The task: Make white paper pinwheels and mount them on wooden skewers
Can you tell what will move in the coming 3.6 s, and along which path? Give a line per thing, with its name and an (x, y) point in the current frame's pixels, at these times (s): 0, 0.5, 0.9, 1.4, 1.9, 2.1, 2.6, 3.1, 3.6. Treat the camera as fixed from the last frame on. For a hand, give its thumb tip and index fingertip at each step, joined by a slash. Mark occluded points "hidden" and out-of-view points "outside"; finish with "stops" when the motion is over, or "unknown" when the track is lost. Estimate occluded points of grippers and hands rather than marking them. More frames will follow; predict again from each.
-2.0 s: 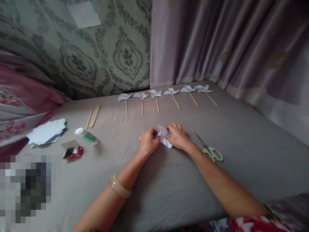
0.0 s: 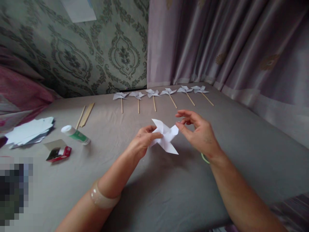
white paper pinwheel: (164, 136) (154, 126) (154, 127) (154, 125) (166, 132) stops
left hand: (163, 137)/(163, 130) (153, 127)/(151, 123) (154, 128)/(152, 124) (152, 126)/(150, 121) (165, 134)/(162, 126) (167, 135)/(164, 128) (165, 136)/(163, 130) stops
right hand: (177, 124)/(176, 114) (169, 136)/(163, 137) (169, 136)/(162, 138) (172, 129)/(172, 121) (166, 132)/(169, 125) (166, 133)/(169, 125) (165, 133)/(169, 127) (165, 134)/(167, 128) (164, 134)/(166, 129)

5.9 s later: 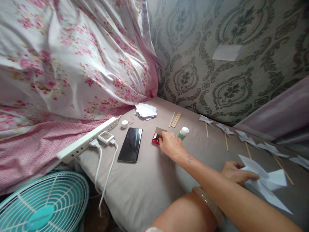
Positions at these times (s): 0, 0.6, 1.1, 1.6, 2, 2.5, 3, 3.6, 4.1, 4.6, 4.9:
white paper pinwheel: hidden hidden hidden (262, 172) (264, 172) (261, 172) (257, 176) (274, 169) outside outside outside
right hand: (162, 138)/(161, 140) (159, 141)/(156, 141) (156, 140)/(154, 136) (151, 139)/(152, 136) (153, 139)/(153, 135) (170, 133)/(170, 134) outside/(295, 170) outside outside outside outside

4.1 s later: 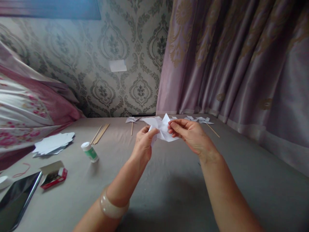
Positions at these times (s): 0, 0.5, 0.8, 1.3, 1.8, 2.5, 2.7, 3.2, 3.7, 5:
small metal thumbtack: (169, 123) (169, 122) (164, 129) (161, 131) (160, 131) (161, 132) (162, 132) (162, 132) (162, 131) hidden
right hand: (170, 124)/(169, 124) (168, 123)/(169, 122) (164, 129)/(165, 129) (164, 131)/(162, 132) (163, 130)/(160, 132) (163, 131)/(162, 131) (162, 131)/(162, 132) (162, 131)/(162, 132) (162, 130)/(161, 131) (160, 128)/(164, 122)

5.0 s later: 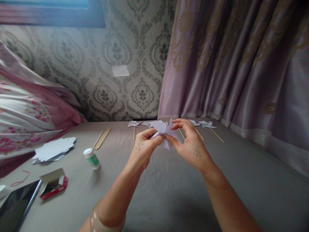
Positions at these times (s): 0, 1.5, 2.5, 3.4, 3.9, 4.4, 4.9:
white paper pinwheel: (165, 131) (162, 134) (151, 135) (163, 139) (164, 138) stops
left hand: (166, 137)/(168, 132) (163, 138)/(163, 135) (150, 136)/(147, 134) (162, 140)/(160, 137) (164, 139)/(161, 135) stops
right hand: (167, 135)/(171, 128) (164, 137)/(165, 137) (173, 171)/(170, 173) (166, 141)/(167, 142) (169, 138)/(170, 139) stops

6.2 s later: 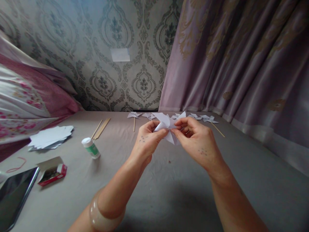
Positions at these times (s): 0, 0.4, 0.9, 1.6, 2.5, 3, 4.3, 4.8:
white paper pinwheel: (169, 128) (170, 128) (170, 128) (169, 127) (156, 122) (155, 123) (169, 128) (170, 129)
small metal thumbtack: (169, 162) (169, 162) (169, 162) (169, 162) (171, 160) (170, 163) (171, 131) (173, 132)
left hand: (170, 131)/(167, 126) (171, 132)/(169, 127) (171, 132)/(168, 128) (171, 132)/(169, 128) (156, 125)/(153, 123) (155, 125)/(152, 123) (170, 132)/(170, 128) (171, 133)/(170, 129)
right hand: (172, 129)/(174, 126) (173, 128)/(175, 126) (173, 129)/(175, 126) (172, 130)/(173, 126) (173, 162)/(171, 161) (173, 163)/(170, 164) (172, 130)/(170, 133) (173, 132)/(173, 133)

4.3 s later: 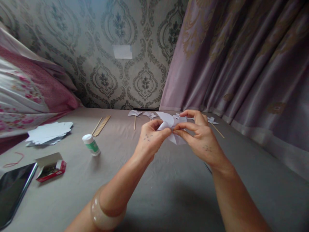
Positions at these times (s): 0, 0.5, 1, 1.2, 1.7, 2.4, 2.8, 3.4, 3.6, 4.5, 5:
left hand: (173, 130)/(173, 127) (175, 131)/(173, 127) (176, 132)/(175, 127) (176, 131)/(175, 127) (177, 132)/(176, 130) (177, 132)/(176, 129) (177, 134)/(176, 131) (175, 133)/(175, 132) (176, 133)/(175, 132) (178, 137)/(178, 131) (177, 137)/(175, 131)
right hand: (175, 129)/(173, 131) (176, 130)/(175, 132) (176, 131)/(176, 132) (176, 130)/(176, 132) (176, 129)/(175, 131) (175, 130)/(175, 132) (175, 131)/(175, 132) (174, 129)/(174, 131) (174, 129)/(177, 124) (175, 131)/(177, 129) (174, 133)/(174, 130)

